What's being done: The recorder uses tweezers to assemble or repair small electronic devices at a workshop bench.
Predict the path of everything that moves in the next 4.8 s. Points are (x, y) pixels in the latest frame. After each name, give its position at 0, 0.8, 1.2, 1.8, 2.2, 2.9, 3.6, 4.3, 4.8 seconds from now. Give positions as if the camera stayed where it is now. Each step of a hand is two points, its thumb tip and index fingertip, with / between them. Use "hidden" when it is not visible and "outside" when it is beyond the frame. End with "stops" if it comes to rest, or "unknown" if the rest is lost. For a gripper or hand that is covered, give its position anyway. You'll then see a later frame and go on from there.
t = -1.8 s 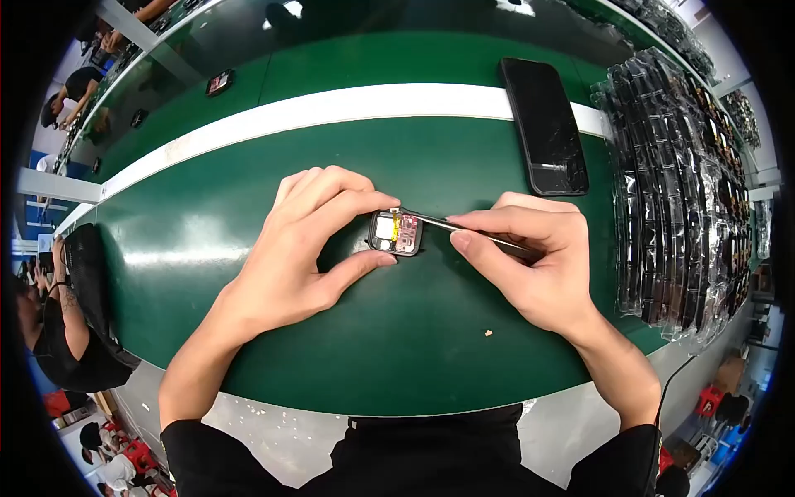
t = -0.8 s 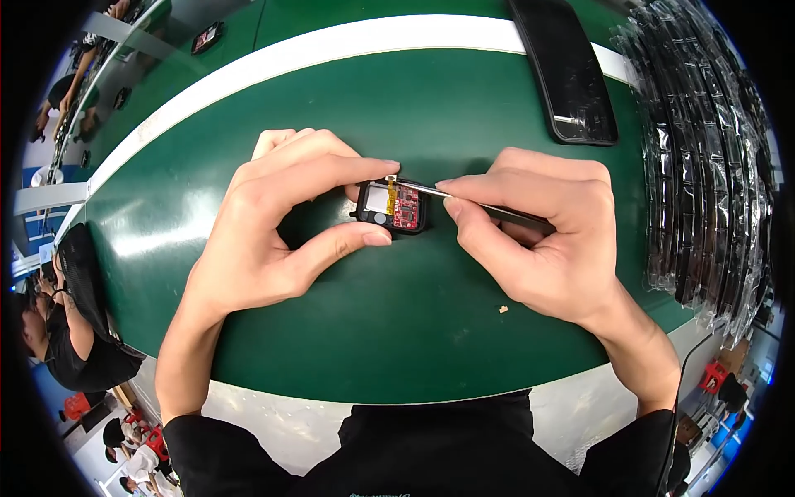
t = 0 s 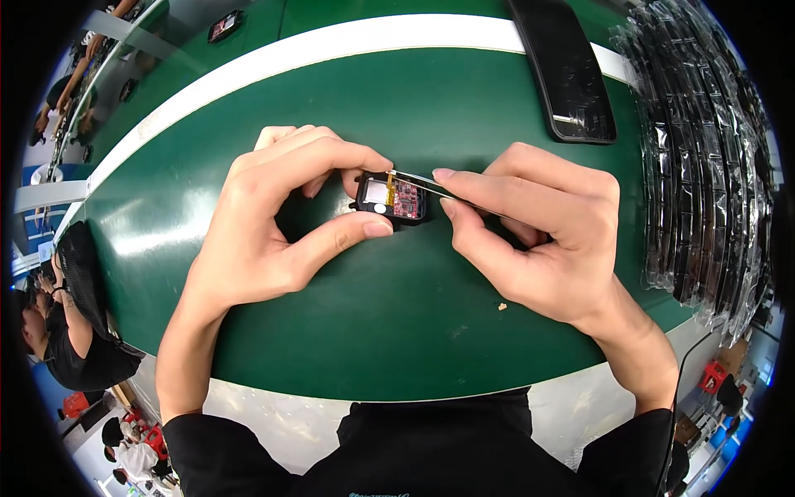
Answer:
metal tweezers: (465, 199) (472, 203) (475, 207) (471, 212) (474, 213) (470, 170) (450, 205) (761, 285) (755, 299)
open black smartwatch body: (391, 199) (384, 212) (387, 213) (391, 218) (393, 216) (393, 209) (432, 221) (753, 273) (745, 268)
open black smartwatch body: (225, 26) (225, 26) (225, 26) (225, 26) (225, 26) (225, 26) (225, 26) outside (421, 186)
left hand: (365, 239)/(375, 170) (366, 262)/(374, 175) (369, 260)/(378, 178) (371, 259)/(376, 191) (375, 260)/(377, 191) (371, 250)/(392, 181) (356, 115)/(365, 80) outside (397, 192)/(408, 112)
right hand: (466, 201)/(446, 172) (467, 207)/(448, 194) (469, 209)/(450, 197) (469, 211)/(450, 198) (471, 213)/(451, 198) (457, 183)/(449, 156) (441, 256)/(447, 193) (741, 288)/(758, 263) (738, 289)/(753, 268)

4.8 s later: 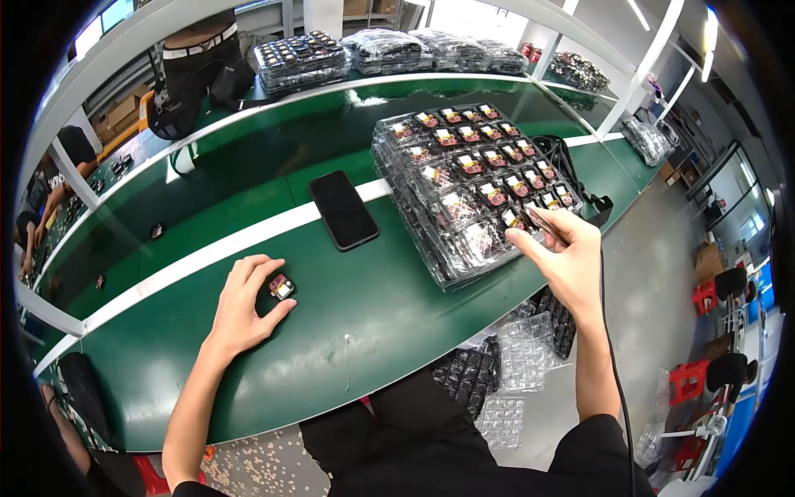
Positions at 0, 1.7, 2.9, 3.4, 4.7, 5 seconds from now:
metal tweezers: (544, 226) (323, 287) (321, 289) (319, 290) (315, 274) (311, 271)
open black smartwatch body: (282, 288) (286, 294) (286, 301) (286, 305) (287, 313) (263, 284)
left hand: (287, 306)/(279, 265) (290, 324)/(287, 285) (284, 327)/(281, 288) (283, 327)/(279, 293) (289, 332)/(284, 297) (272, 301)/(262, 273)
right hand: (512, 237)/(528, 214) (320, 290)/(313, 284) (320, 292)/(311, 287) (317, 294)/(307, 288) (310, 275)/(306, 269) (304, 273)/(298, 265)

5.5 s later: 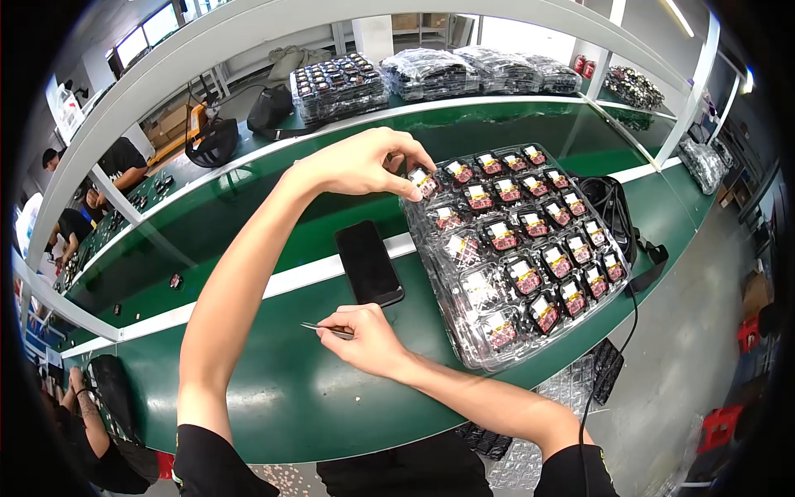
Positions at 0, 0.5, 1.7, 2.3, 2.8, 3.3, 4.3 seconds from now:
metal tweezers: (328, 329) (335, 327) (336, 318) (340, 347) (336, 350) stops
open black smartwatch body: (244, 242) (244, 242) (275, 336) (298, 357) (299, 356) (300, 353) (299, 361)
left hand: (423, 203)/(435, 171) (342, 180)/(346, 155) (289, 355)/(281, 313) (305, 375)/(305, 342) (303, 378)/(302, 342) (305, 374)/(302, 339) (299, 382)/(300, 347)
right hand: (322, 331)/(316, 322) (328, 330)/(326, 322) (338, 323)/(333, 317) (338, 349)/(335, 344) (334, 353)/(327, 347) (336, 351)/(322, 340) (335, 357)/(325, 350)

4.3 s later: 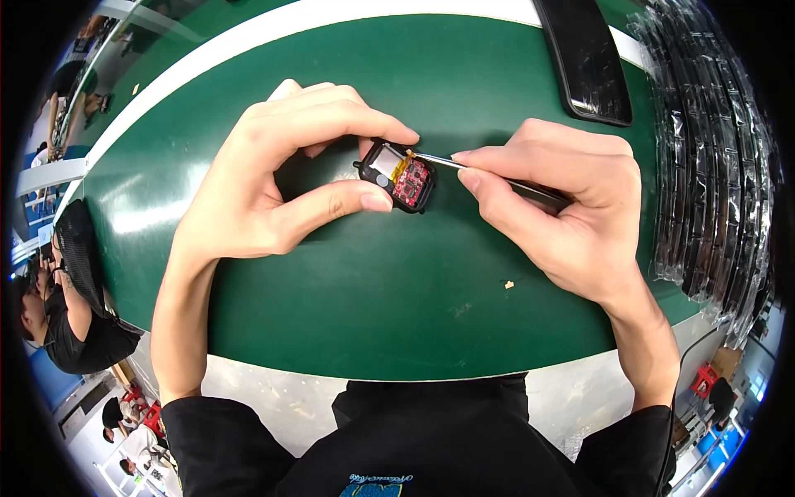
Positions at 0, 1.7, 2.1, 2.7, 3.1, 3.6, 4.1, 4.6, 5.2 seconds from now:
metal tweezers: (489, 176) (501, 124) (428, 136) (546, 322) hidden hidden (521, 113) (508, 160) (507, 159)
open black smartwatch body: (397, 175) (399, 174) (402, 166) (508, 299) hidden hidden hidden hidden hidden
open black smartwatch body: (189, 17) (189, 17) (189, 17) outside (425, 52) (415, 138) (424, 152) (417, 157) (420, 149)
right hand: (482, 182)/(465, 161) (491, 123)/(481, 104) (394, 201)/(427, 130) (502, 327)/(577, 284) unknown

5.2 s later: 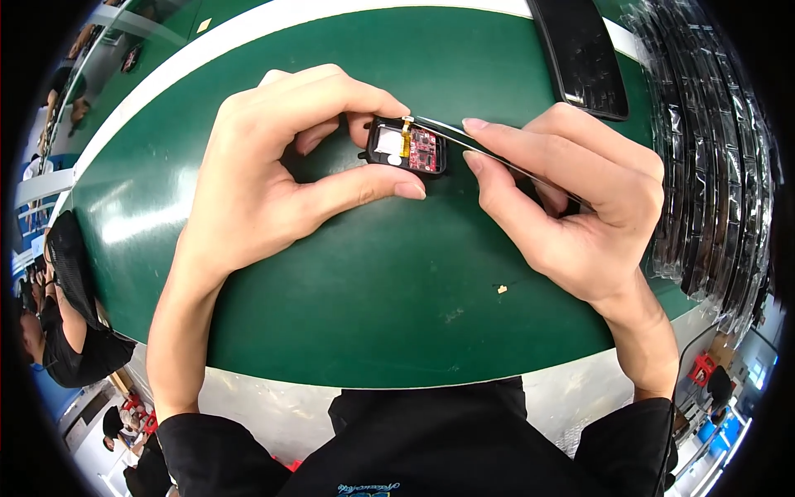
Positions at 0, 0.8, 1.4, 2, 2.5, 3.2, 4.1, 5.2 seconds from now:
metal tweezers: (497, 157) (496, 167) (496, 173) (499, 174) (495, 175) (497, 102) (477, 99) (524, 107)
open black smartwatch body: (406, 147) (399, 169) (399, 173) (398, 171) (397, 171) (367, 139) hidden hidden
left hand: (382, 198)/(394, 113) (382, 230)/(395, 131) (388, 233)/(395, 141) (387, 230)/(391, 141) (380, 226)/(393, 139) (364, 175)/(360, 116) unknown
right hand: (491, 162)/(474, 124) (489, 171)/(472, 150) (488, 172)/(468, 153) (489, 170)/(469, 151) (489, 173)/(473, 154) (485, 98)/(477, 75) (478, 105)/(468, 86) (504, 105)/(496, 85)

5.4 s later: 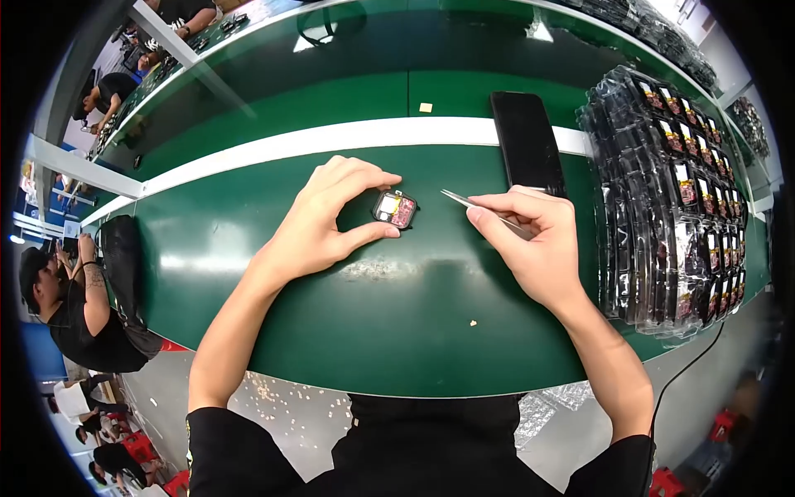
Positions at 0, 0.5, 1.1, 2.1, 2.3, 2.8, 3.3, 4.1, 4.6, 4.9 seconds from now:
metal tweezers: (487, 212) (472, 245) (468, 245) (465, 250) (464, 250) (466, 252) (467, 254) (473, 226) (464, 206) (461, 208)
open black smartwatch body: (395, 210) (415, 247) (412, 249) (406, 257) (406, 257) (406, 258) (405, 258) (395, 251) (369, 160) (651, 227)
left hand: (389, 237)/(396, 182) (405, 275)/(415, 221) (401, 279)/(409, 221) (393, 294)/(403, 226) (396, 292)/(404, 227) (401, 287)/(405, 234) (400, 284)/(404, 236) (399, 272)/(408, 231) (413, 200)/(412, 145) (658, 273)/(697, 230)
right hand: (475, 212)/(473, 200) (465, 246)/(459, 237) (461, 247)/(454, 233) (458, 253)/(451, 240) (459, 254)/(449, 242) (459, 255)/(450, 243) (460, 254)/(449, 243) (462, 226)/(458, 217) (458, 207)/(452, 196) (455, 213)/(450, 216)

